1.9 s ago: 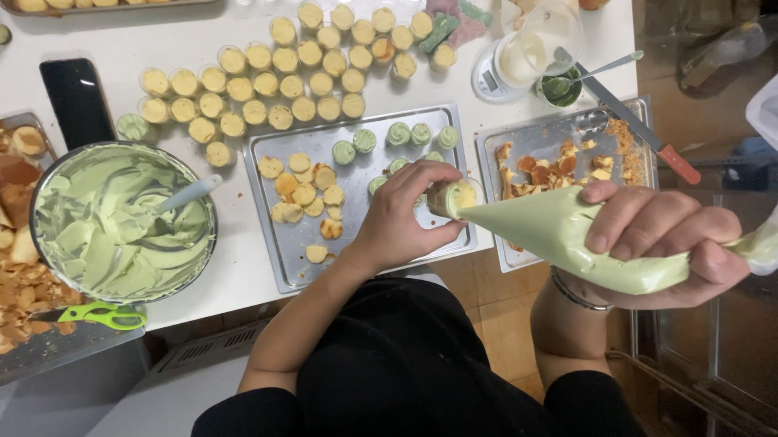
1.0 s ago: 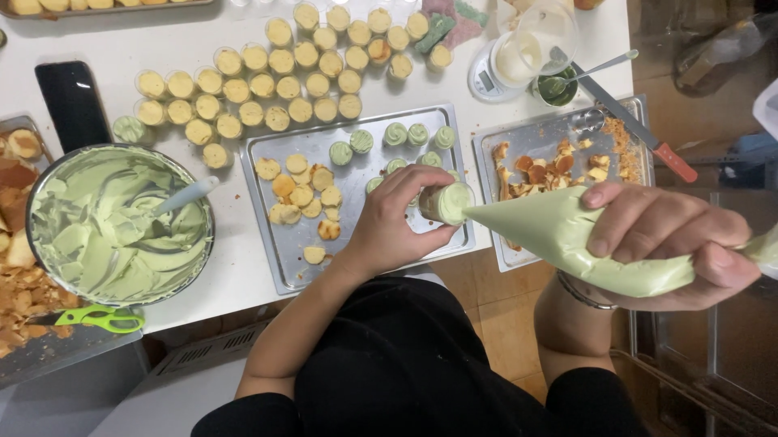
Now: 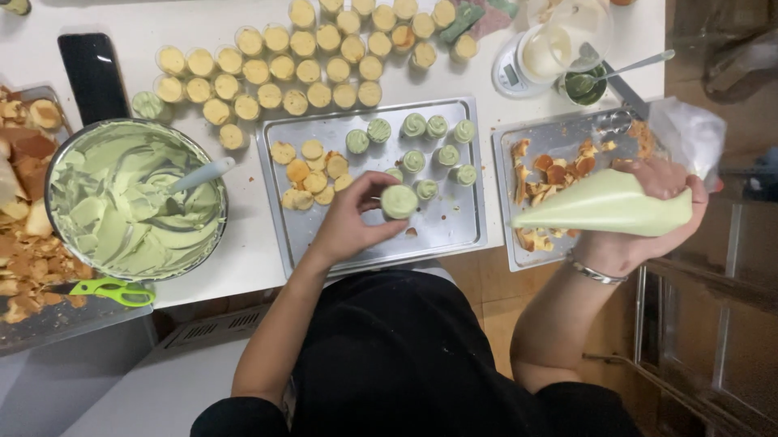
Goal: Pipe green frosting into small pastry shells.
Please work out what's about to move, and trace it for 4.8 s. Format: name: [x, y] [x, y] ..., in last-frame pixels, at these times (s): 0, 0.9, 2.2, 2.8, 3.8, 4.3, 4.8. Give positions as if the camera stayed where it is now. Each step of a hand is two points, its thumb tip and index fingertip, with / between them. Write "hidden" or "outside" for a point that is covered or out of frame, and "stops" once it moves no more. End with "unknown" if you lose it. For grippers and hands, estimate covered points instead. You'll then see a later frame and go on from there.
piping bag of green frosting: [608, 204] [569, 232] [571, 201] [550, 186] [565, 153] [541, 163] [537, 181]
small cake cup: [399, 202] [440, 220] [364, 198] [368, 158] stops
small cake cup: [344, 95] [344, 95] [344, 95] [344, 95] [373, 108] [418, 160] [420, 159]
left hand: [402, 222]/[395, 185] [446, 241]/[446, 198] [372, 212]/[363, 189] [374, 183]/[366, 151] [387, 127]/[369, 95] [439, 187]/[422, 142] [438, 186]/[422, 141]
right hand: [695, 178]/[677, 207] [705, 234]/[656, 243] [600, 186]/[593, 165] [592, 176]/[584, 155] [648, 122]/[635, 141] [666, 140]/[610, 166] [664, 163]/[615, 186]

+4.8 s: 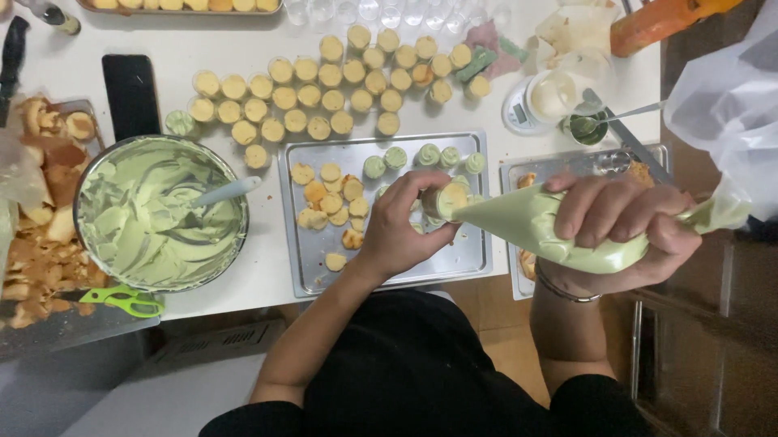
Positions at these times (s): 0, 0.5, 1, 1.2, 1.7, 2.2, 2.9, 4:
piping bag of green frosting: [553, 226] [553, 221] [562, 229] [554, 231] [616, 209] [572, 202] [571, 212] [564, 252]
small cake cup: [446, 200] [450, 211] [454, 216] [451, 216] [383, 213] [390, 226] stops
small cake cup: [388, 124] [388, 124] [388, 124] [388, 124] [388, 124] [388, 124] [388, 124] [467, 223]
left hand: [457, 223]/[445, 182] [460, 232]/[450, 191] [460, 234]/[448, 195] [459, 233]/[449, 194] [391, 226]/[376, 197] [385, 240]/[386, 212] [401, 131]/[382, 111] [472, 241]/[464, 201]
right hand: [671, 217]/[626, 235] [688, 215]/[637, 233] [669, 231]/[635, 245] [677, 235]/[631, 256] [722, 183]/[695, 216] [618, 202]/[612, 175] [616, 204]/[610, 193] [691, 254]/[643, 275]

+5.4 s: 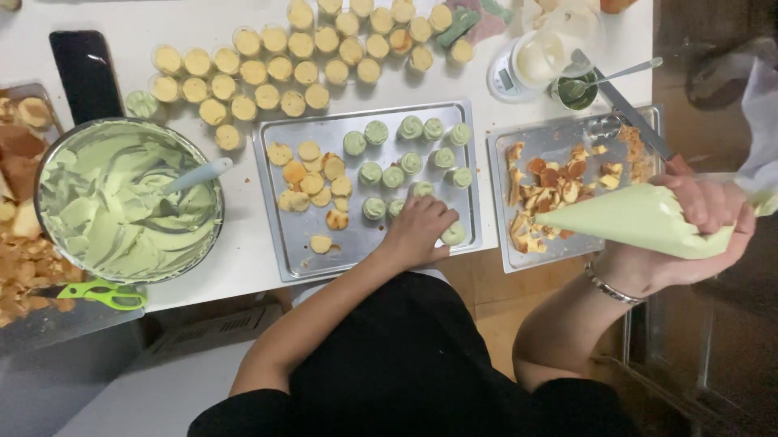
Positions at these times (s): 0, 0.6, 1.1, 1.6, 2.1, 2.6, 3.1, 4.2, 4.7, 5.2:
piping bag of green frosting: [638, 218] [635, 234] [603, 216] [627, 202] [591, 218] [594, 233] [587, 237] [566, 236] [513, 251] [544, 228]
small cake cup: [421, 59] [421, 59] [436, 71] [486, 180] [488, 200] [482, 201] [488, 206] [352, 205] [367, 203] [349, 239]
left hand: [447, 247]/[453, 220] [431, 117]/[429, 86] [426, 79]/[436, 61] [489, 202]/[493, 145] [487, 223]/[493, 156] [482, 220]/[484, 155] [484, 228]/[493, 160] [366, 219]/[349, 185] [377, 220]/[362, 183] [358, 252]/[346, 218]
right hand: [757, 208]/[719, 236] [709, 229]/[699, 248] [646, 216]/[643, 192] [771, 198]/[726, 220] [726, 218]/[672, 238] [726, 237]/[679, 252] [725, 228]/[676, 258] [600, 251]/[588, 215] [543, 266]/[531, 240] [587, 246]/[572, 213]

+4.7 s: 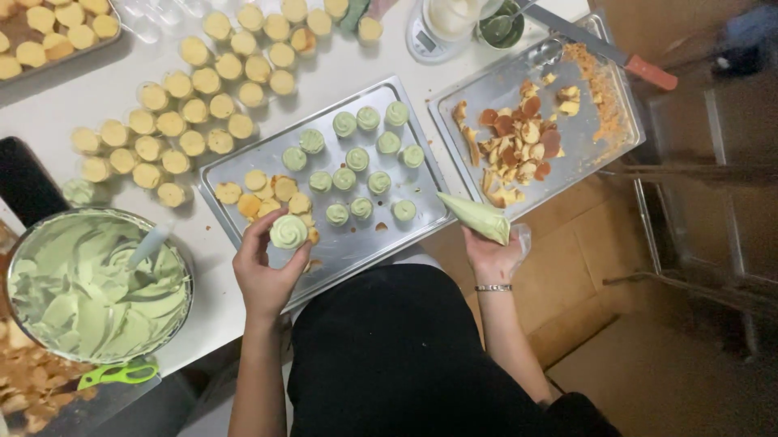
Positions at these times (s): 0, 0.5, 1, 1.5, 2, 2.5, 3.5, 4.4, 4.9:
piping bag of green frosting: [478, 218] [478, 199] [328, 199] [233, 235] [267, 191] [400, 165] [460, 185] [432, 192] [432, 192]
small cake cup: [288, 232] [277, 275] [257, 271] [256, 259] stops
left hand: [308, 243]/[279, 212] [300, 279]/[274, 251] [281, 267]/[256, 255] [286, 288]/[251, 272] [253, 336]/[248, 329] [259, 319]/[265, 319] [294, 292]/[298, 278] [297, 291]/[301, 279] [328, 289]/[336, 268]
right hand: [510, 225]/[492, 202] [538, 197]/[515, 169] [460, 107]/[434, 124] [346, 103]/[321, 126] [372, 79]/[341, 96] [499, 118]/[474, 97] [507, 193]/[489, 166] [455, 199]/[438, 198] [444, 248]/[427, 241]

